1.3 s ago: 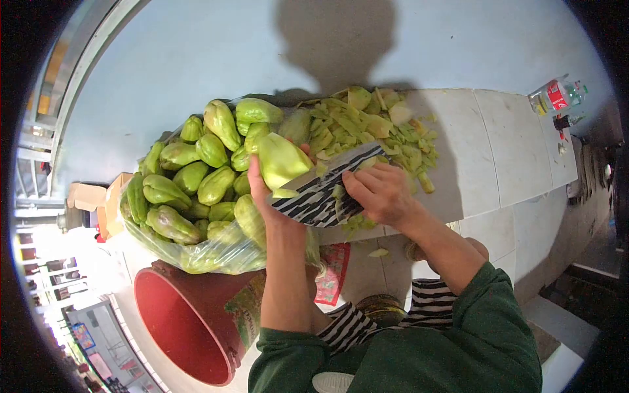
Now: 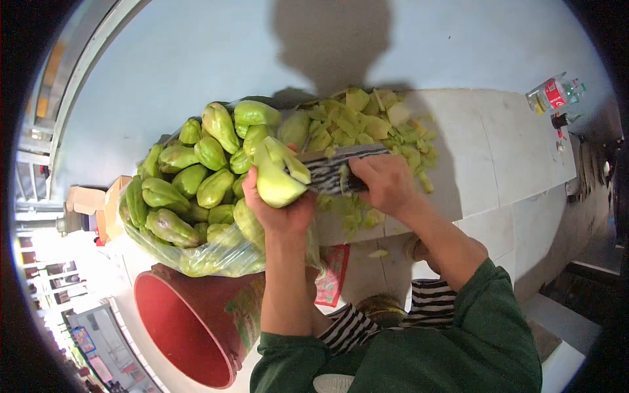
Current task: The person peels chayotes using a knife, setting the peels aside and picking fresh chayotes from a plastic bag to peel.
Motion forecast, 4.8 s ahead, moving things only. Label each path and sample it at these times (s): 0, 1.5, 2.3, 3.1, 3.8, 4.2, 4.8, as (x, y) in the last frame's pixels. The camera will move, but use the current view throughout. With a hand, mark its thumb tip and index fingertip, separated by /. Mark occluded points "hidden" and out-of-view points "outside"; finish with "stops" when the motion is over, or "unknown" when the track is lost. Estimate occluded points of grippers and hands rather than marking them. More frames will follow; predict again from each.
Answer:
peeled pale green chayote: (280, 174) (297, 178) (298, 174) (307, 158) (301, 179) (296, 168) (294, 164)
wide-bladed cleaver knife: (339, 170) (340, 156) (341, 154) (335, 183) (338, 166) (345, 147) (335, 186)
left hand: (250, 167)/(279, 142) (266, 167)/(304, 146) (266, 159)/(304, 142) (279, 157)/(306, 148) (264, 161)/(291, 149) (259, 153)/(288, 138) (267, 153)/(295, 146)
right hand: (356, 184)/(355, 167) (364, 169)/(361, 154) (368, 172)/(361, 148) (367, 186)/(362, 173) (357, 175)/(358, 162) (368, 160)/(366, 149) (362, 188)/(353, 168)

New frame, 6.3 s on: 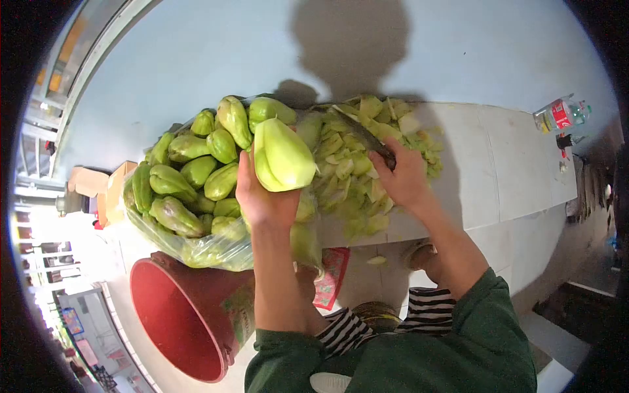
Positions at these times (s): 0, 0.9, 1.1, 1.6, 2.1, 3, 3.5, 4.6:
peeled pale green chayote: (282, 157) (294, 155) (297, 155) (288, 158) (279, 166) (282, 165) (287, 166) (304, 174)
wide-bladed cleaver knife: (365, 136) (360, 151) (359, 150) (358, 159) (331, 185) (326, 188) (323, 182) (335, 184)
left hand: (249, 153)/(273, 129) (271, 151)/(280, 136) (269, 148)/(291, 137) (250, 157)/(279, 138) (245, 157)/(266, 143) (249, 157)/(263, 144) (255, 151)/(271, 142) (277, 152)/(287, 148)
right hand: (374, 154)/(383, 152) (370, 167)/(379, 161) (369, 170)/(378, 161) (368, 177)/(377, 171) (344, 204)/(349, 196) (332, 204)/(335, 201) (329, 201)/(335, 199) (333, 202)/(343, 199)

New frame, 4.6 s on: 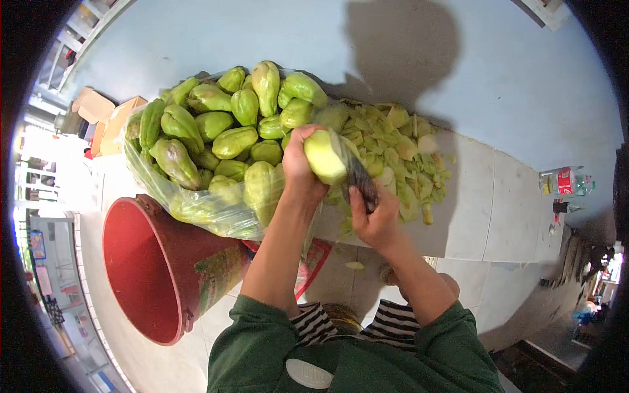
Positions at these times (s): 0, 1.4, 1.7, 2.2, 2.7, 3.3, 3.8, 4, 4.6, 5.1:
peeled pale green chayote: (328, 156) (324, 157) (348, 160) (351, 160) (353, 159) (360, 161) (360, 160) (360, 166) (361, 166) (370, 162)
wide-bladed cleaver knife: (357, 175) (358, 172) (376, 180) (378, 180) (372, 186) (363, 192) (362, 194) (359, 197) (357, 199) (363, 199)
left hand: (309, 127)/(319, 127) (297, 122)/(315, 123) (351, 161)/(351, 133) (356, 157)/(350, 131) (357, 147)/(349, 129) (364, 160)/(362, 140) (366, 164)/(364, 141) (365, 170)/(365, 147) (368, 169)/(366, 147) (356, 164)/(369, 131)
right hand: (350, 191)/(360, 191) (354, 187)/(367, 176) (377, 181)/(376, 182) (383, 181)/(376, 184) (385, 181)/(373, 179) (373, 180)/(371, 180) (360, 190)/(369, 175) (372, 189)/(383, 171) (362, 192)/(373, 175) (378, 183)/(385, 189)

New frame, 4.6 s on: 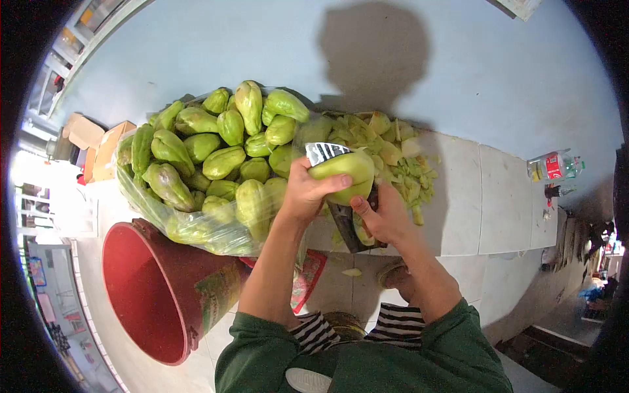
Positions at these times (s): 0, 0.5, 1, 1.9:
left hand: (350, 179)/(347, 158) (338, 176)/(349, 142) (339, 175)/(345, 141) (335, 170)/(336, 135)
right hand: (347, 202)/(358, 184) (362, 192)/(371, 196) (359, 194)/(364, 212) (355, 186)/(358, 214)

